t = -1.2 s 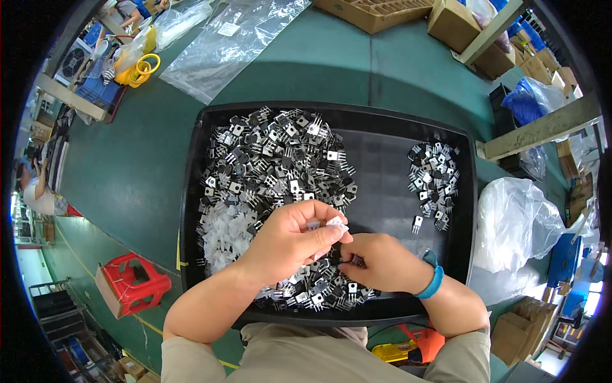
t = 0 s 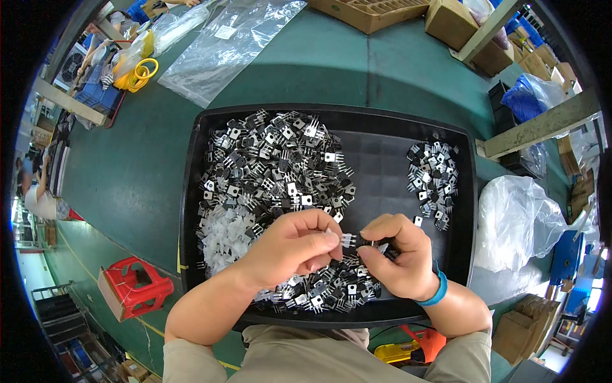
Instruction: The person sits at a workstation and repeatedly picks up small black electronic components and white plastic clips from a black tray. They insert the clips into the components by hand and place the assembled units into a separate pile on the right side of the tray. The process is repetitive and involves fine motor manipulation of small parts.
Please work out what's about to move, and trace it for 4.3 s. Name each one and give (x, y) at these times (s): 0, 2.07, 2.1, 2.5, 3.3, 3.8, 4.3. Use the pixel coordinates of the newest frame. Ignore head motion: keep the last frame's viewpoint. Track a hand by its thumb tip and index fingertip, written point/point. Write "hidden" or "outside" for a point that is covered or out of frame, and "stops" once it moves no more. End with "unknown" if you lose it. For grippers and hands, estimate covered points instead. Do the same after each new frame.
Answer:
black three-pin component: hidden (375, 233) (373, 235) (359, 251) (370, 242) (363, 253) (363, 252)
right hand: (361, 253)/(366, 238) (379, 236)/(379, 223) (377, 241)/(376, 228) (368, 258)/(358, 238) (375, 250)/(377, 240) (371, 257)/(370, 247) (371, 258)/(369, 249)

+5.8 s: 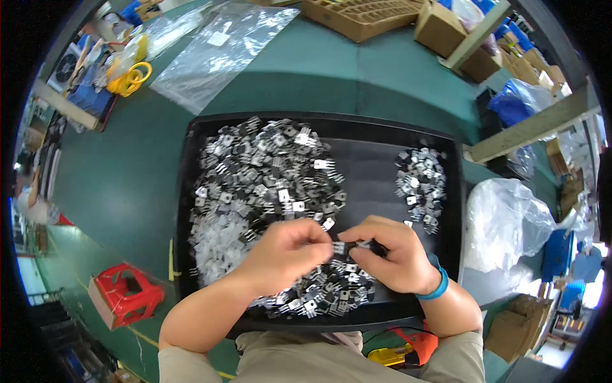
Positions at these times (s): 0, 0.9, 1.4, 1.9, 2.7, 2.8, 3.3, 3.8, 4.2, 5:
white plastic clip: hidden hidden hidden hidden hidden hidden hidden (325, 235) (327, 242) (327, 255)
handful of white plastic clips: hidden (300, 229) (298, 228) (298, 227) (300, 228) (301, 227) (298, 235) (299, 232) (300, 234) (305, 250)
left hand: (327, 250)/(328, 251) (322, 237)/(330, 223) (322, 237)/(329, 220) (322, 235)/(328, 221) (320, 235)/(329, 223) (319, 236)/(328, 223) (324, 242)/(328, 230) (322, 236)/(328, 231) (324, 242)/(326, 239) (329, 263)/(332, 257)
right hand: (359, 250)/(351, 236) (356, 290)/(351, 276) (357, 276)/(356, 265) (354, 276)/(347, 265) (347, 263)/(340, 258) (352, 258)/(347, 252) (366, 256)/(364, 243) (350, 256)/(342, 240) (349, 257)/(351, 235) (350, 258)/(348, 237)

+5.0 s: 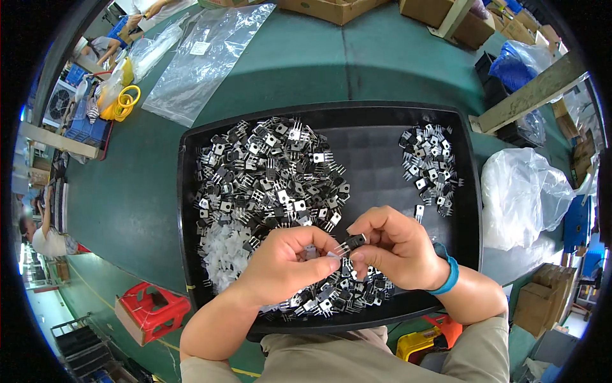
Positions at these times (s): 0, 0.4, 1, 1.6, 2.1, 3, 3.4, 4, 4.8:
black three-pin component: hidden hidden hidden hidden hidden hidden hidden (369, 237) (358, 245)
handful of white plastic clips: (310, 252) (310, 253) (309, 251) (307, 249) (307, 242) (305, 229) (311, 237) hidden hidden
left hand: (336, 262)/(339, 255) (337, 263)/(340, 257) (336, 264)/(336, 257) (334, 257)/(336, 256) (334, 253)/(334, 251) (313, 238)/(331, 216) (313, 249)/(329, 222) (333, 249)/(345, 242) (331, 240)/(346, 242)
right hand: (358, 255)/(353, 233) (355, 254)/(351, 233) (353, 256)/(348, 237) (354, 251)/(351, 232) (352, 258)/(350, 242) (360, 249)/(359, 236) (357, 256)/(356, 241) (364, 247)/(371, 228) (362, 253)/(358, 240)

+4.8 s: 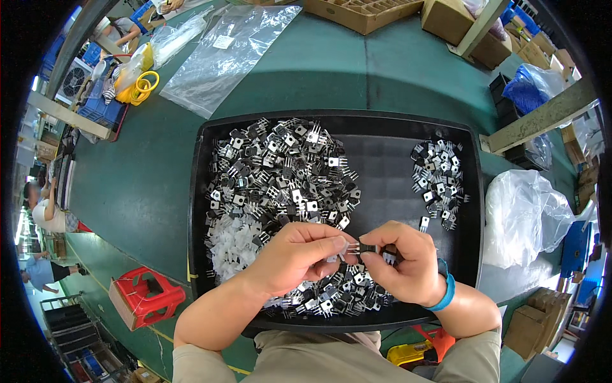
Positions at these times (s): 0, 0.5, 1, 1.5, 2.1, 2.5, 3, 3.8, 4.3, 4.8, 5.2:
black three-pin component: hidden hidden hidden hidden (363, 230) (377, 239) (369, 251) (365, 253) (365, 255) (359, 254) hidden
white plastic clip: (344, 247) (357, 243) (351, 250) hidden hidden hidden hidden hidden hidden hidden hidden
white plastic clip: hidden hidden hidden (342, 237) (344, 239) (347, 244) (348, 248) (350, 250) (351, 251) (348, 254) hidden
left hand: (340, 241)/(353, 245) (347, 248)/(352, 250) (351, 259)/(349, 259) (338, 240)/(346, 226) (341, 243)/(348, 230) (346, 248)/(349, 245) (346, 244)/(351, 243) (346, 250)/(352, 252) (347, 251)/(353, 252) (345, 255)/(346, 254) (340, 255)/(349, 249)
right hand: (368, 256)/(367, 243) (371, 253)/(372, 242) (376, 237)/(366, 223) (365, 263)/(366, 249) (367, 241)/(365, 224) (375, 250)/(378, 232) (371, 261)/(364, 242) (370, 258)/(361, 244) (368, 262)/(361, 247) (357, 264)/(365, 249) (364, 249)/(365, 241)

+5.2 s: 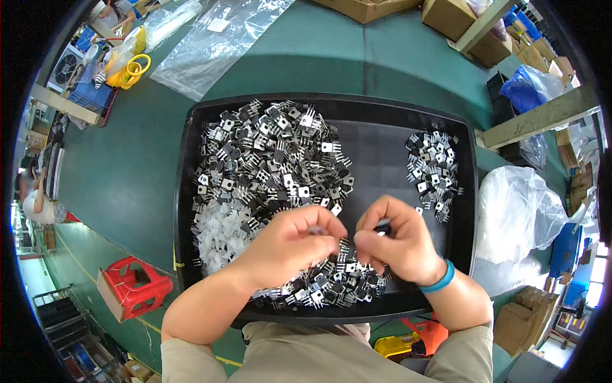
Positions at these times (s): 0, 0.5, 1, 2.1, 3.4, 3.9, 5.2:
black three-pin component: hidden hidden (371, 229) (359, 238) hidden hidden hidden
white plastic clip: hidden (331, 218) (337, 223) (343, 237) hidden hidden hidden
white plastic clip: hidden hidden hidden hidden hidden (330, 218) (341, 229)
left hand: (333, 244)/(343, 238) (326, 213)/(339, 211) (333, 225)/(341, 220) (337, 239)/(343, 238) (329, 240)/(337, 233) (329, 223)/(340, 208) (333, 225)/(339, 231)
right hand: (359, 239)/(360, 230) (351, 272)/(355, 259) (373, 234)/(371, 219) (367, 246)/(358, 233) (355, 238)/(363, 235) (350, 247)/(343, 241) (362, 244)/(359, 230)

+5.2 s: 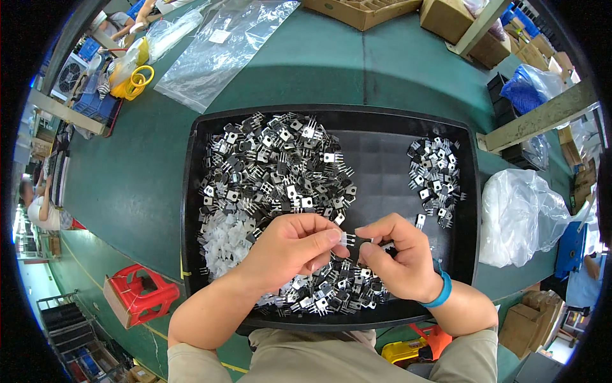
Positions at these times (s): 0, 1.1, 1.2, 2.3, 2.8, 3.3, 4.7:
white plastic clip: hidden hidden hidden hidden (321, 231) (344, 238) (343, 253)
left hand: (336, 234)/(341, 240) (319, 244)/(339, 226) (319, 237)/(337, 215) (317, 236)/(340, 207) (323, 240)/(345, 198) (331, 241)/(343, 231) (337, 254)/(340, 250)
right hand: (364, 252)/(361, 239) (363, 243)/(363, 236) (355, 257)/(356, 249) (329, 282)/(333, 271) (351, 263)/(338, 233) (365, 250)/(363, 240) (362, 253)/(358, 243)

